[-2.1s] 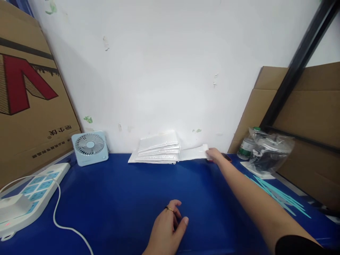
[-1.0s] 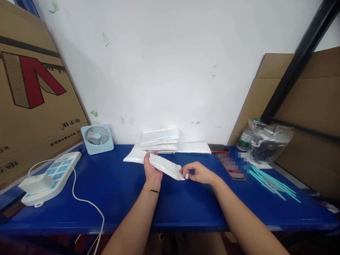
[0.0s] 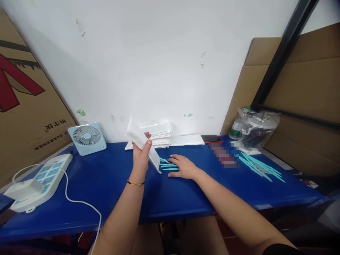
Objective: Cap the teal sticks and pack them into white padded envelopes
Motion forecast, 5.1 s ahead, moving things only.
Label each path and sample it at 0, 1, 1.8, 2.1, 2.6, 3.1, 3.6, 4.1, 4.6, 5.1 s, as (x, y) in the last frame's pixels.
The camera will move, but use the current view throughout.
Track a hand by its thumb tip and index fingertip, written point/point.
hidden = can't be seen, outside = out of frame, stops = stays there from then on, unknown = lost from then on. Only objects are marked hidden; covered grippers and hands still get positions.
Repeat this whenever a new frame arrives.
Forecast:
white padded envelope: (143, 144) (113, 120) (144, 138) (154, 140) (119, 116) (115, 128) (113, 169) stops
bunch of teal sticks: (168, 165) (160, 168) (162, 168) (162, 168) (162, 168) (162, 168) (161, 167) (167, 169) (174, 167) (176, 170)
left hand: (151, 141)/(145, 134) (131, 123)/(125, 110) (152, 136)/(149, 129) (158, 135)/(155, 128) (129, 118)/(125, 104) (127, 131)/(115, 116) (160, 185)/(147, 162) (162, 177)/(162, 157) (169, 175)/(163, 156) (178, 183)/(176, 157)
right hand: (169, 177)/(167, 160) (170, 177)/(167, 158) (177, 167)/(176, 151) (177, 174)/(174, 153) (178, 176)/(174, 154) (177, 175)/(175, 155) (176, 172)/(173, 159) (179, 172)/(174, 157) (189, 145)/(184, 148) (179, 151)/(174, 153)

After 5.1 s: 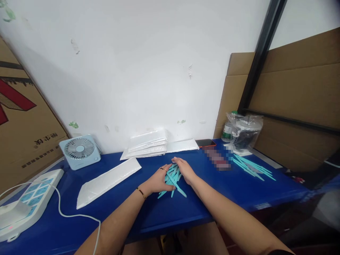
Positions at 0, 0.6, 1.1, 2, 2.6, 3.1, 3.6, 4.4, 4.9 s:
bunch of teal sticks: (173, 178) (168, 173) (157, 176) (154, 172) stops
left hand: (175, 191)/(172, 164) (168, 182)/(170, 164) (155, 185)/(154, 179) (159, 174)/(157, 172) (156, 170)/(155, 171) (158, 171)/(157, 173) (162, 177)/(159, 177) stops
right hand: (175, 158)/(171, 160) (176, 184)/(170, 169) (174, 183)/(169, 174) (177, 167)/(178, 166) (181, 166)/(183, 164) (181, 168)/(183, 167) (180, 171)/(181, 169) (179, 173)/(181, 171) (181, 170)/(181, 169)

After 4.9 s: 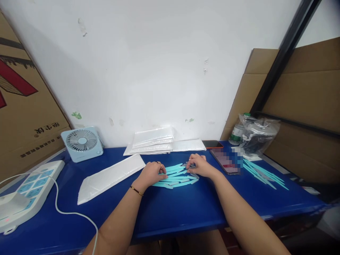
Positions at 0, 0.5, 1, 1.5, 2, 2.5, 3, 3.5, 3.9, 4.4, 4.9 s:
teal stick: hidden (183, 184) (183, 184) (183, 184) (183, 184) (183, 184) (183, 184) (177, 178) hidden hidden hidden
teal stick: hidden (160, 186) (160, 186) (160, 186) (160, 186) (160, 186) (160, 186) (160, 186) (162, 188) (169, 174) (175, 167)
left hand: (167, 177)/(165, 175) (163, 170)/(161, 170) (167, 177)/(165, 178) (166, 180)/(165, 177) (166, 180)/(164, 180) (165, 179)/(162, 176) (165, 171)/(163, 170) (172, 181)/(170, 180) (162, 191)/(161, 185) (169, 177)/(167, 179) (170, 170)/(168, 172)
right hand: (188, 171)/(188, 169) (190, 167)/(191, 164) (189, 177)/(191, 175) (185, 182)/(186, 178) (185, 178)/(187, 176) (180, 178)/(181, 176) (188, 168)/(190, 167) (191, 180)/(192, 177) (189, 165)/(190, 166) (178, 175)/(175, 172) (184, 163)/(184, 164)

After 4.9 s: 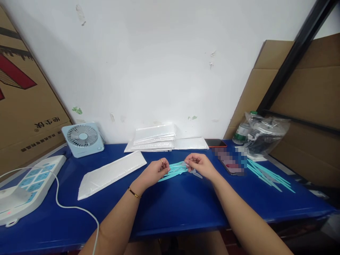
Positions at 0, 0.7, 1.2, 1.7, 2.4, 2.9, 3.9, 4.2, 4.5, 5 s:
teal stick: (176, 166) (177, 172) (177, 189) stops
left hand: (171, 169)/(168, 170) (176, 175)/(174, 176) (171, 175)/(170, 174) (171, 171)/(169, 173) (169, 167)/(168, 170) (174, 179)/(171, 180) (175, 200)/(173, 179) (180, 205)/(178, 183) (174, 195)/(172, 175) (164, 174)/(164, 177)
right hand: (186, 161)/(186, 162) (185, 168)/(183, 169) (201, 176)/(198, 176) (192, 168)/(190, 169) (190, 158)/(188, 159) (191, 165)/(190, 166) (193, 176)/(192, 177) (190, 180)/(189, 181) (196, 169)/(193, 169) (192, 167)/(191, 168)

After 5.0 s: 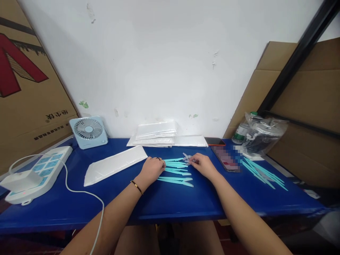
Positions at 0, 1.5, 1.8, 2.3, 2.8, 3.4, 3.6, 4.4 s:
left hand: (164, 167)/(164, 170) (167, 165)/(167, 166) (166, 165)/(164, 167) (163, 161)/(162, 162) (165, 165)/(164, 166) (165, 165)/(164, 166) (164, 164)/(164, 165) (162, 158)/(162, 161)
right hand: (191, 162)/(189, 163) (190, 162)/(189, 161) (191, 163)/(190, 164) (191, 159)/(187, 159) (186, 161)/(182, 162) (192, 159)/(191, 160) (193, 161)/(193, 161) (190, 159)/(187, 159)

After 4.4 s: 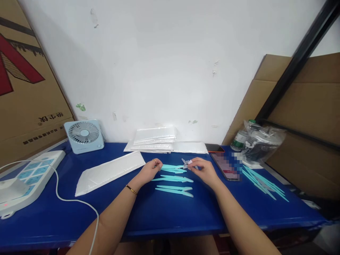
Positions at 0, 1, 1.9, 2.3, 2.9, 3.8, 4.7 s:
teal stick: hidden hidden hidden hidden hidden (169, 157) (175, 165)
clear plastic cap: hidden hidden hidden hidden hidden (187, 156) (182, 164)
left hand: (162, 165)/(161, 168) (165, 169)/(164, 171) (166, 171)/(163, 173) (166, 170)/(164, 173) (167, 173)/(166, 174) (162, 159)/(163, 162) (167, 164)/(166, 168)
right hand: (190, 167)/(188, 167) (194, 165)/(193, 166) (191, 166)/(191, 167) (190, 166)/(190, 166) (186, 165)/(187, 166) (190, 157)/(188, 156) (186, 165)/(186, 163)

